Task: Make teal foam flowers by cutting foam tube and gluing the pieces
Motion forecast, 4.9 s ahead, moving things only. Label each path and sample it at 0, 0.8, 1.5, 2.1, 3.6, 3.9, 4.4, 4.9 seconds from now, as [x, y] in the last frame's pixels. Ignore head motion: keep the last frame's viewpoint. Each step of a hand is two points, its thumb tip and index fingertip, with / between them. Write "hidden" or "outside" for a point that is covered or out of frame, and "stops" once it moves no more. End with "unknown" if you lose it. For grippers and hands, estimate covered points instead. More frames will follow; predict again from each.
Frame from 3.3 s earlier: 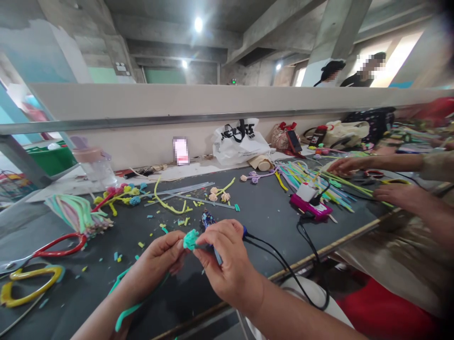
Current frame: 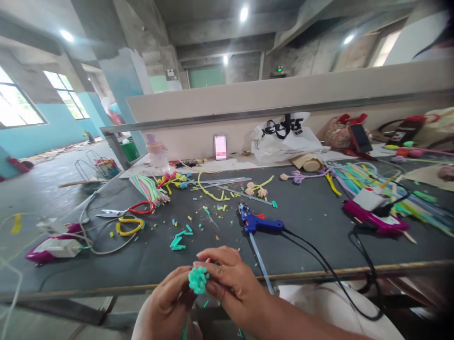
teal flower with stem: [199, 280] [214, 253] [203, 266] [204, 263] [203, 295] [203, 297] [200, 302] [201, 310]
left hand: [197, 287]/[203, 282] [193, 279]/[194, 278] [195, 276]/[196, 280] [196, 272]/[197, 280] [182, 294]/[184, 308] [182, 294]/[184, 309] [186, 297]/[190, 313] [181, 305]/[184, 325]
right hand: [206, 286]/[192, 270] [212, 262]/[212, 273] [205, 277]/[208, 288] [208, 271]/[214, 287] [208, 291]/[211, 308] [205, 293]/[208, 307] [204, 295]/[207, 311] [207, 305]/[201, 322]

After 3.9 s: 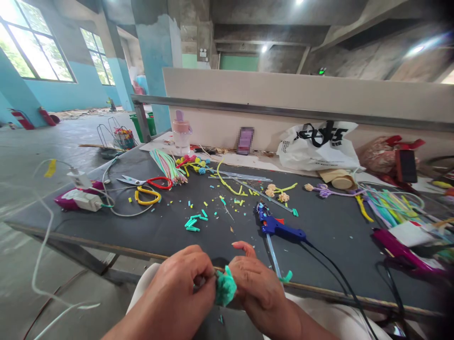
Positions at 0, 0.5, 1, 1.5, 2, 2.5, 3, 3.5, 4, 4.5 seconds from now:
teal flower with stem: [226, 286] [225, 291] [226, 299] [228, 301] [230, 313] [230, 306] [226, 308] [224, 306] [228, 289] [231, 287]
left hand: [202, 277]/[205, 293] [211, 282]/[214, 299] [206, 288]/[209, 309] [214, 286]/[226, 296] [217, 283]/[224, 310] [211, 291]/[214, 303] [211, 294]/[211, 306] [218, 285]/[216, 307] [212, 282]/[213, 292] [216, 284]/[219, 299]
right hand: [231, 285]/[229, 298] [231, 286]/[228, 301] [234, 297]/[223, 310] [235, 290]/[229, 308] [232, 299]/[236, 319] [231, 302]/[237, 319] [230, 299]/[233, 319] [228, 293]/[234, 314] [231, 288]/[236, 307] [237, 283]/[235, 301]

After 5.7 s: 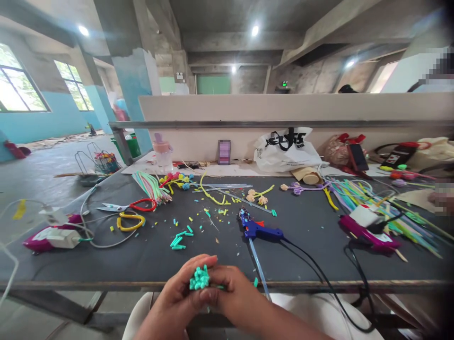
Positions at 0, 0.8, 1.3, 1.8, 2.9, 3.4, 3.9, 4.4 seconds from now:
teal flower with stem: [199, 279] [206, 257] [207, 255] [213, 258] [213, 263] [214, 264] [215, 268] [217, 272]
left hand: [207, 291]/[212, 261] [206, 263]/[207, 248] [204, 263]/[212, 274] [209, 265]/[214, 275] [218, 280]/[215, 288] [210, 279]/[213, 279] [207, 278]/[208, 286] [212, 275]/[211, 291]
right hand: [199, 295]/[189, 297] [217, 264]/[202, 258] [220, 269]/[211, 249] [214, 266]/[210, 259] [211, 278]/[209, 261] [212, 279]/[208, 256] [209, 286]/[210, 265] [211, 285]/[211, 273]

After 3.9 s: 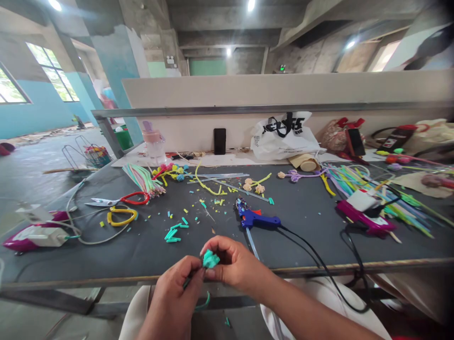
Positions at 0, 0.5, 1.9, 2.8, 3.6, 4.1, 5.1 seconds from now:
teal flower with stem: [211, 260] [212, 265] [202, 279] [203, 276] [170, 155] [177, 160] [188, 168]
left hand: [203, 270]/[204, 278] [207, 268]/[206, 283] [202, 288]/[201, 287] unknown
right hand: [203, 281]/[205, 257] [206, 279]/[206, 266] [203, 312]/[193, 267] [197, 305]/[204, 279] [229, 232]/[228, 220] [229, 230]/[231, 216] [220, 237]/[220, 240]

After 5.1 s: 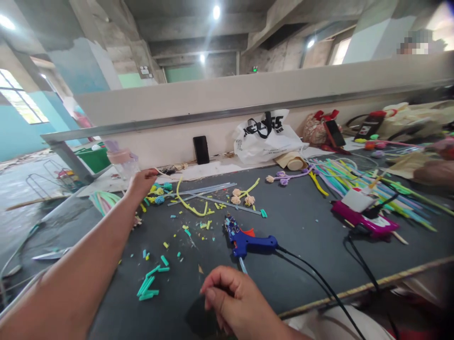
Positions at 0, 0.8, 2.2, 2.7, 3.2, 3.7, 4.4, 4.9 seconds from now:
long teal fuzzy tube: hidden hidden hidden hidden [39, 172] [199, 202] [207, 227] [204, 226]
right hand: [202, 289]/[203, 290] [199, 289]/[212, 302] [194, 286]/[205, 302] [193, 288]/[206, 302] [194, 287]/[205, 301] [191, 232]/[197, 236] [214, 219]/[212, 224] [221, 218]/[221, 222]

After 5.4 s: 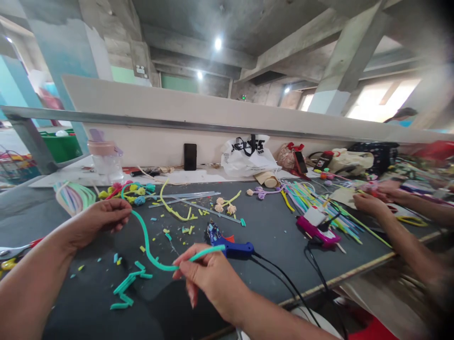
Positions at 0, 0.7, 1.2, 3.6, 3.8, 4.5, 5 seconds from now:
long teal fuzzy tube: [151, 257] [146, 240] [154, 237] [104, 266] [95, 272] [71, 282] [91, 274]
scissors with red and yellow handles: [18, 255] [18, 255] [18, 255] outside [153, 192] [161, 232] [183, 258]
left hand: [132, 212]/[128, 214] [119, 196]/[119, 194] [133, 196]/[143, 192] [146, 207]/[154, 209] [146, 208]/[146, 213] [124, 197]/[127, 200] [153, 216]/[156, 217]
right hand: [176, 261]/[176, 266] [168, 286]/[156, 279] [178, 279]/[161, 258] [57, 220]/[15, 216] [157, 235]/[140, 211] [155, 245]/[155, 237] [179, 238]/[176, 255]

